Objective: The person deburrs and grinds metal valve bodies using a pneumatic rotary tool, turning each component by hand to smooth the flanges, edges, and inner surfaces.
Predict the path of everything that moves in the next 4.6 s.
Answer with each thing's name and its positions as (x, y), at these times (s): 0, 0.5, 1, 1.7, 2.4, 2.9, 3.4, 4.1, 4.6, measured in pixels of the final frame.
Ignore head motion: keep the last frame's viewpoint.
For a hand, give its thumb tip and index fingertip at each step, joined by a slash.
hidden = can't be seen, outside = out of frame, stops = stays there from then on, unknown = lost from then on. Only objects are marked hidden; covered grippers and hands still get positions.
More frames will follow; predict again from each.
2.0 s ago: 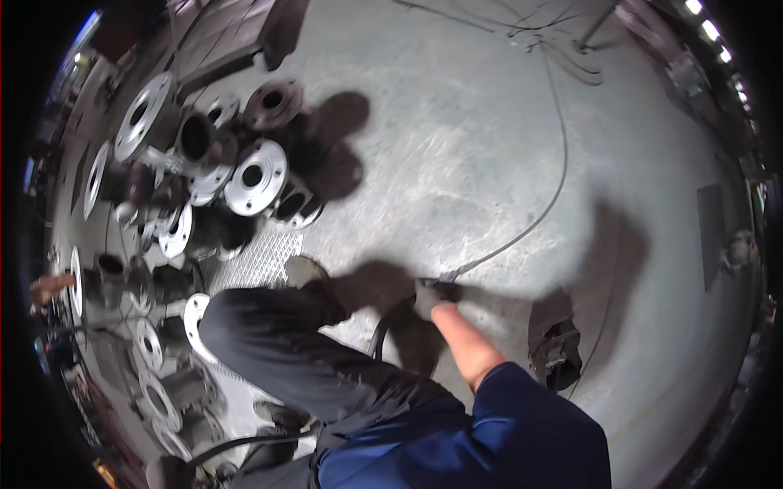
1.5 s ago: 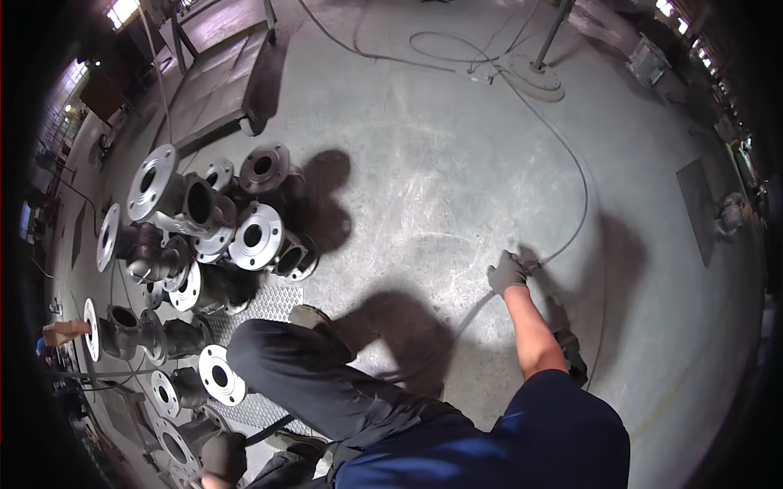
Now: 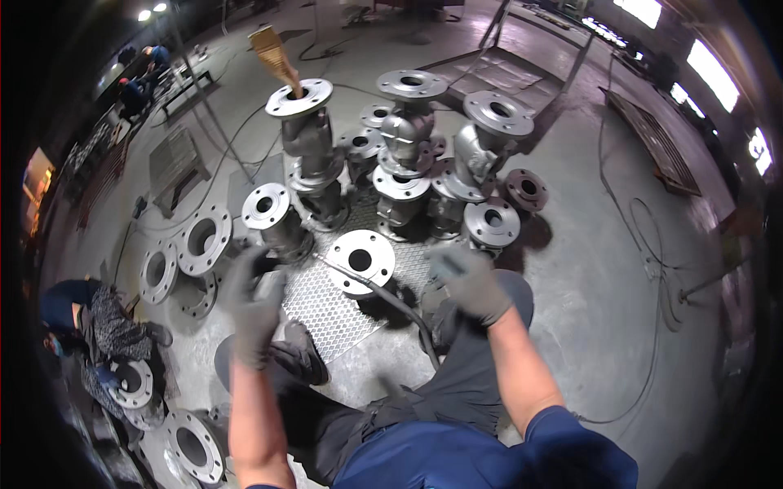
pneumatic rotary grinder with hose: (355, 278) (355, 278) (355, 278) (355, 278) (355, 278) (355, 278) (355, 278) (354, 241) (373, 262)
right hand: (437, 271)/(430, 254) (688, 83)/(687, 65) (622, 46)/(617, 29) (481, 206)/(462, 155) (658, 445)/(655, 435) (648, 439)/(682, 408) (367, 234)/(369, 217) (351, 250)/(350, 247) (369, 265)/(359, 271)

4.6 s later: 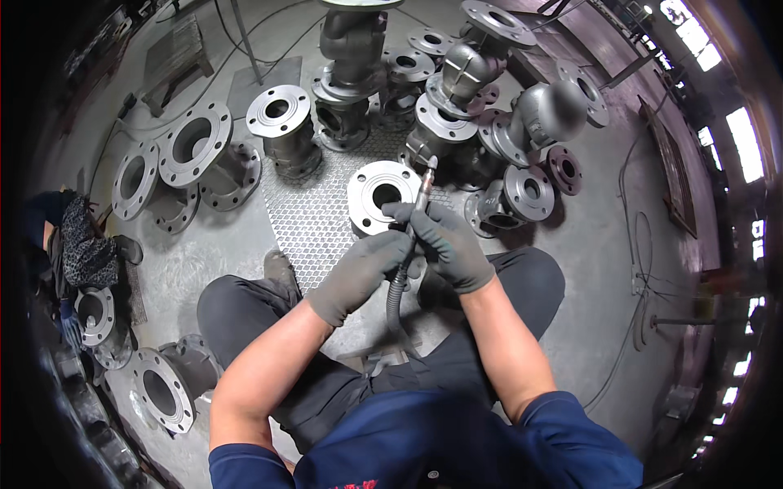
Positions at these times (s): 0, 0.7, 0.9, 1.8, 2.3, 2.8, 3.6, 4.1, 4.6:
flanged metal valve body: (384, 198) (384, 198) (384, 198) (328, 253) (308, 248) (287, 255) (302, 269) stops
pneumatic rotary grinder with hose: (418, 210) (459, 215) (445, 219) (376, 248) (359, 231) (315, 236) (337, 276) (323, 289) (311, 292)
left hand: (404, 242)/(418, 250) (365, 216)/(353, 226) (338, 203)/(326, 213) (296, 267)/(302, 275) (276, 272)/(288, 278) (274, 279)/(257, 261) (294, 321)/(252, 271) (296, 327)/(256, 275) (299, 325)/(254, 276)
right hand: (413, 213)/(393, 215) (454, 201)/(448, 205) (440, 203)/(437, 211) (357, 244)/(359, 254) (337, 245)/(343, 243) (295, 242)/(300, 239) (348, 284)/(331, 261) (320, 296)/(300, 280) (324, 305)/(303, 285)

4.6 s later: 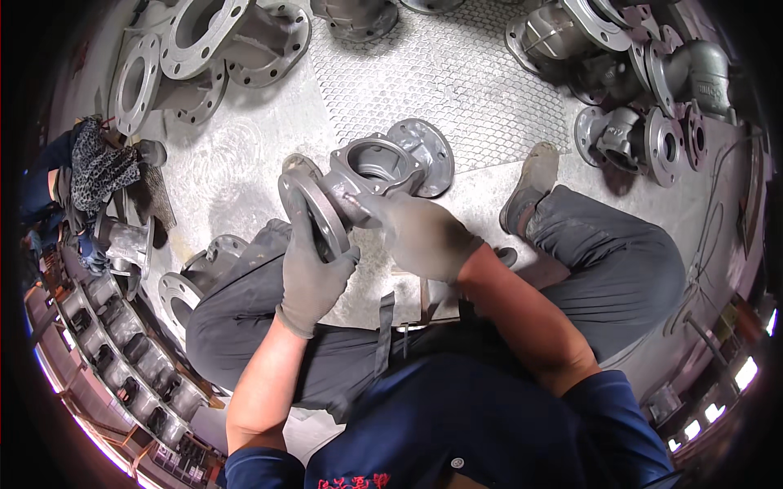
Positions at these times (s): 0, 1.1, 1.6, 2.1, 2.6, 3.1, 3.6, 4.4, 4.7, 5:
flanged metal valve body: (365, 181) (373, 172) (371, 178) (371, 168) (352, 165) (344, 168) (351, 157) (369, 151) stops
pneumatic rotary grinder with hose: (373, 205) (461, 151) (420, 154) (428, 144) (428, 119) (411, 117) (420, 111) (441, 143) stops
left hand: (353, 253)/(294, 186) (354, 251)/(309, 181) (362, 247)/(332, 176) (342, 232)/(310, 161) (288, 214)/(268, 158) (284, 216)/(266, 170) (295, 207)/(272, 159) (335, 190)/(286, 148) (336, 189)/(286, 143) (336, 186)/(288, 140)
right hand: (391, 228)/(364, 197) (468, 163)/(449, 142) (444, 170)/(435, 168) (450, 142)/(434, 144) (438, 127)/(416, 118) (421, 125)/(400, 119) (428, 116)/(408, 109) (447, 154)/(433, 142) (437, 157)/(435, 149) (437, 156)/(432, 143)

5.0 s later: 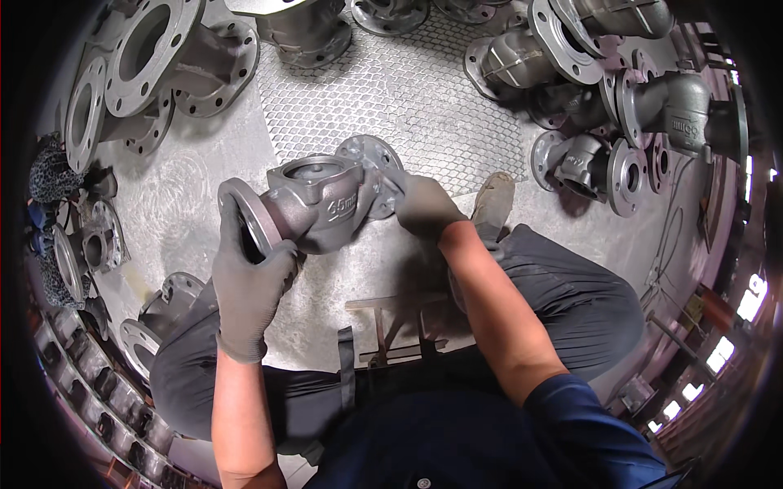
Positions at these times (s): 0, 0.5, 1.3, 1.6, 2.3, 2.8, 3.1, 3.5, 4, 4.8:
flanged metal valve body: (316, 204) (316, 203) (328, 197) (326, 203) (307, 220) (305, 220) (302, 213) (304, 209) (293, 215) (289, 201)
pneumatic rotary grinder with hose: (394, 186) (397, 195) (399, 189) (414, 217) (381, 202) (382, 204) (386, 198) (408, 191) (389, 206) (358, 199)
left hand: (282, 246)/(231, 192) (284, 240)/(230, 190) (313, 258)/(270, 187) (282, 227)/(224, 186) (285, 268)/(213, 209) (284, 271)/(214, 213) (288, 260)/(219, 208) (283, 266)/(223, 200) (258, 237)/(207, 196) (245, 216)/(202, 198)
right hand: (387, 196)/(382, 180) (403, 204)/(394, 187) (390, 198)/(390, 165) (410, 223)/(397, 186) (373, 202)/(368, 194) (375, 205)/(367, 195) (388, 210)/(375, 182) (409, 207)/(405, 178) (395, 221)/(381, 191) (367, 220)/(361, 190)

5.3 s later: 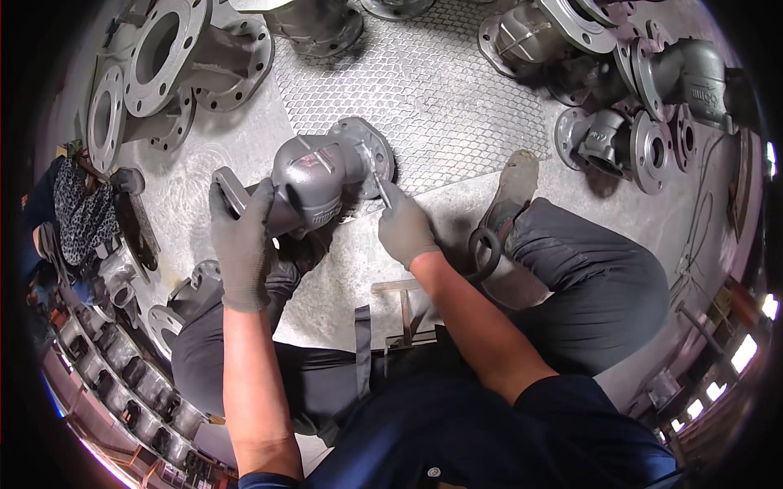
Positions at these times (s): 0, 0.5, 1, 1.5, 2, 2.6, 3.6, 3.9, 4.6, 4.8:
flanged metal valve body: (310, 180) (304, 182) (303, 182) (303, 183) (303, 182) (308, 181) (308, 174) (307, 190) (302, 204) (302, 202)
pneumatic rotary grinder with hose: (382, 189) (375, 171) (371, 174) (372, 173) (376, 183) (376, 165) (386, 185) (408, 174) (408, 182) (402, 182)
left hand: (264, 184)/(226, 181) (253, 194)/(219, 188) (247, 194)/(222, 187) (246, 198)/(226, 188) (248, 196)/(225, 188) (260, 182)/(223, 185) (296, 217)/(219, 181) (287, 222)/(240, 190) (281, 224)/(244, 190) (278, 222)/(245, 189)
right hand: (388, 207)/(385, 177) (383, 189)/(375, 157) (375, 189)/(362, 158) (375, 188)/(362, 159) (382, 199)/(367, 168) (385, 179)/(373, 153) (391, 193)/(383, 165) (409, 189)/(404, 159) (423, 193)/(398, 183) (414, 191)/(395, 178)

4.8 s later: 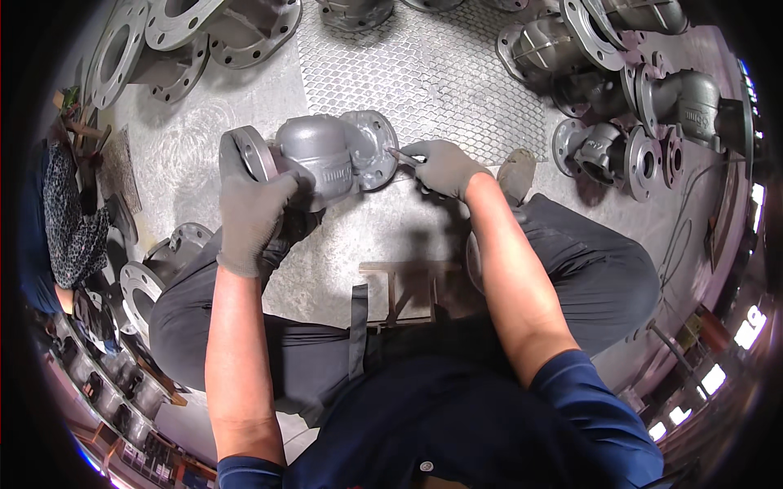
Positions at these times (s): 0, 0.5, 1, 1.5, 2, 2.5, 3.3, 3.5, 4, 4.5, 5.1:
pneumatic rotary grinder with hose: (409, 160) (383, 138) (379, 152) (381, 152) (385, 152) (385, 157) (381, 165) (381, 162) (380, 156) (373, 152) (371, 142)
left hand: (287, 174)/(256, 138) (263, 171)/(240, 129) (256, 169)/(230, 116) (255, 169)/(228, 114) (265, 166)/(231, 118) (270, 165)/(235, 117) (273, 162)/(236, 115) (272, 162)/(238, 119) (260, 158)/(227, 121) (251, 148)/(224, 138) (243, 145)/(232, 136)
right hand: (421, 170)/(402, 156) (408, 138)/(386, 134) (405, 143)/(385, 145) (407, 139)/(388, 142) (413, 142)/(396, 147) (407, 147)/(401, 147) (395, 160)/(394, 160) (400, 158)/(395, 158) (403, 148)/(396, 148) (390, 161)/(384, 162) (391, 152)/(385, 150)

